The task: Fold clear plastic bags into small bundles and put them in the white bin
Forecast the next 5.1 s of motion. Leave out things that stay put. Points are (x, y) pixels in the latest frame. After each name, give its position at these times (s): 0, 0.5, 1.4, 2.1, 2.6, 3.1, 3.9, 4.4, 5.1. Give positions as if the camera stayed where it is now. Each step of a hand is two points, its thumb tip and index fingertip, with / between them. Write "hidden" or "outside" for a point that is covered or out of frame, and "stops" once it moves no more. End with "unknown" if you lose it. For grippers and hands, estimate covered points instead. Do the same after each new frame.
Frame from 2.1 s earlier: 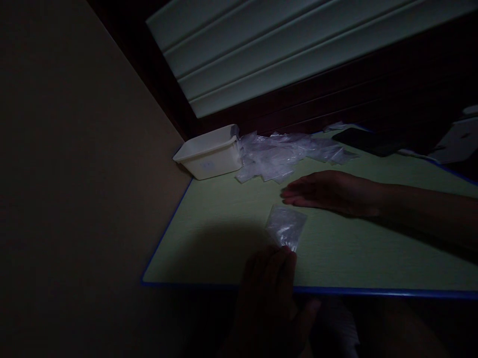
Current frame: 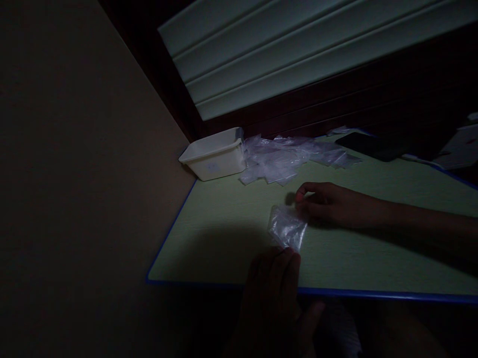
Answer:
clear plastic bag: (288, 228) (288, 227) (291, 206) (296, 191) (293, 189) (304, 194) (315, 200) (294, 186) (297, 188)
left hand: (320, 300)/(303, 257) (319, 300)/(303, 256) (278, 203)/(277, 202) (301, 197)/(295, 202) (298, 193)/(293, 198) (311, 200)/(303, 204) (320, 207)/(312, 213) (300, 187)/(297, 190) (295, 186)/(294, 190)
right hand: (296, 211)/(297, 208) (293, 210)/(294, 214) (299, 194)/(292, 182) (310, 172)/(306, 165) (313, 169)/(313, 176) (311, 170)/(307, 181) (314, 162)/(307, 175) (304, 184)/(314, 194) (305, 185)/(314, 191)

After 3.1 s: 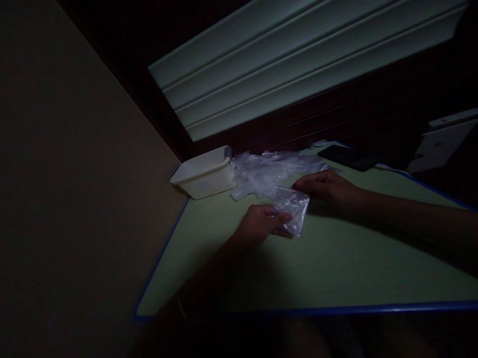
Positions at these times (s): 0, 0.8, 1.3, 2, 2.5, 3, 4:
clear plastic bag: (291, 210) (301, 215) (282, 202) (285, 204) (282, 201) (283, 201) (289, 213)
left hand: (297, 215)/(292, 219) (306, 222)/(301, 227) (287, 203)/(285, 205) (282, 202)/(282, 206) (278, 200)/(279, 203) (279, 200)/(280, 204) (285, 208)/(282, 214)
right hand: (294, 186)/(293, 196) (295, 179)/(292, 191) (290, 200)/(300, 208) (291, 201)/(301, 205) (288, 200)/(300, 210) (290, 196)/(297, 203) (291, 197)/(293, 203)

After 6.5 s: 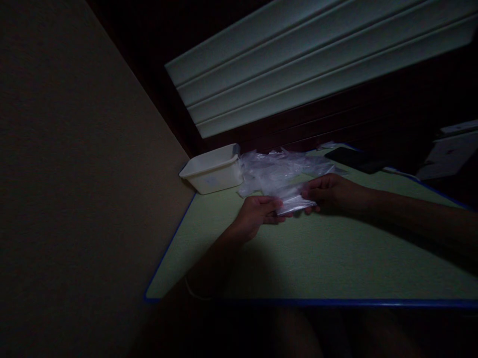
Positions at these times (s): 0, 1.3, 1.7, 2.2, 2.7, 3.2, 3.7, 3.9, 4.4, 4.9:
clear plastic bag: (294, 202) (289, 202) (289, 197) (287, 211) (292, 213) (299, 235) (306, 230) (308, 222) (313, 210) (309, 241)
left hand: (284, 201)/(286, 203) (278, 198)/(280, 200) (282, 203)/(278, 193) (295, 205)/(295, 209) (302, 203)/(299, 208) (313, 217)/(319, 232) (315, 221)/(323, 235) (314, 220)/(320, 235) (308, 216)/(309, 227) (311, 213)/(331, 231)
right hand: (301, 198)/(303, 202) (301, 194)/(301, 195) (302, 190)/(299, 184) (296, 202)/(293, 195) (297, 190)/(308, 209) (299, 210)/(311, 222) (303, 206)/(314, 219) (305, 196)/(318, 210) (310, 186)/(324, 198) (299, 210)/(314, 228)

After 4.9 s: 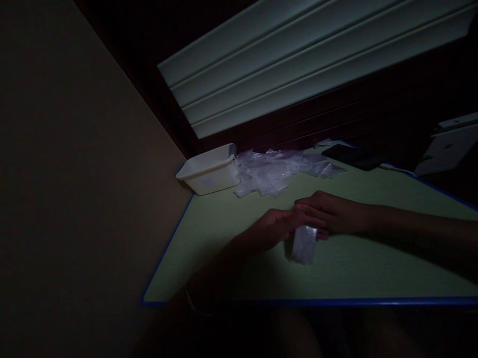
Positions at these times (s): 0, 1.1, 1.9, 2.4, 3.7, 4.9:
clear plastic bag: (305, 242) (309, 231) (310, 223) (313, 215) (310, 214) (292, 207)
left hand: (305, 214)/(326, 232) (308, 222)/(333, 241) (306, 218)/(333, 245) (302, 213)/(335, 247) (286, 206)/(292, 238) (288, 198)/(288, 201)
right hand: (294, 211)/(309, 228) (299, 203)/(315, 217) (302, 196)/(319, 208) (305, 192)/(322, 204) (304, 188)/(323, 200) (291, 195)/(296, 192)

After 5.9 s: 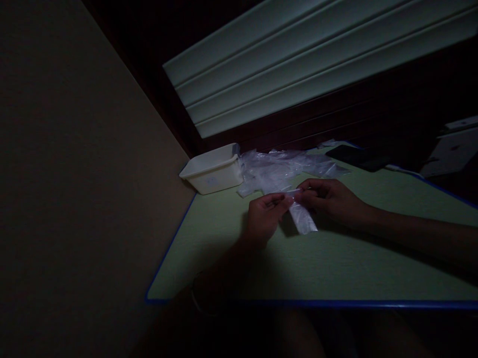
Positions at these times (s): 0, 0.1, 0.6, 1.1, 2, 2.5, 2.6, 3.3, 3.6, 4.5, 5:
left hand: (294, 198)/(290, 199) (294, 199)/(290, 197) (290, 199)/(289, 195) (287, 200)/(291, 198) (294, 199)/(289, 199) (298, 203)/(290, 200) (299, 206)/(290, 200) (289, 199)/(286, 200) (297, 203)/(288, 201) (301, 205)/(297, 206) (305, 208)/(309, 215)
right hand: (294, 199)/(299, 199) (294, 200)/(298, 200) (296, 196)/(296, 193) (301, 197)/(301, 200) (294, 201)/(295, 203) (297, 200)/(294, 197) (296, 200)/(295, 197) (300, 196)/(297, 198) (305, 197)/(298, 200) (295, 199)/(295, 201) (295, 201)/(292, 204)

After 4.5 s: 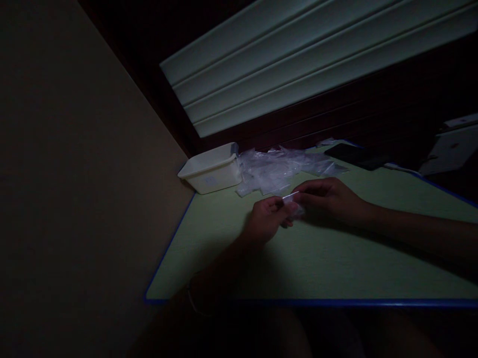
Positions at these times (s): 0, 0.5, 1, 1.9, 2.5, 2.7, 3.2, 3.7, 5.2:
left hand: (299, 204)/(295, 206) (303, 207)/(307, 214) (295, 199)/(292, 199) (291, 198)/(287, 199) (293, 202)/(287, 200) (295, 204)/(291, 197) (301, 204)/(300, 193) (301, 205)/(304, 204) (298, 205)/(296, 192)

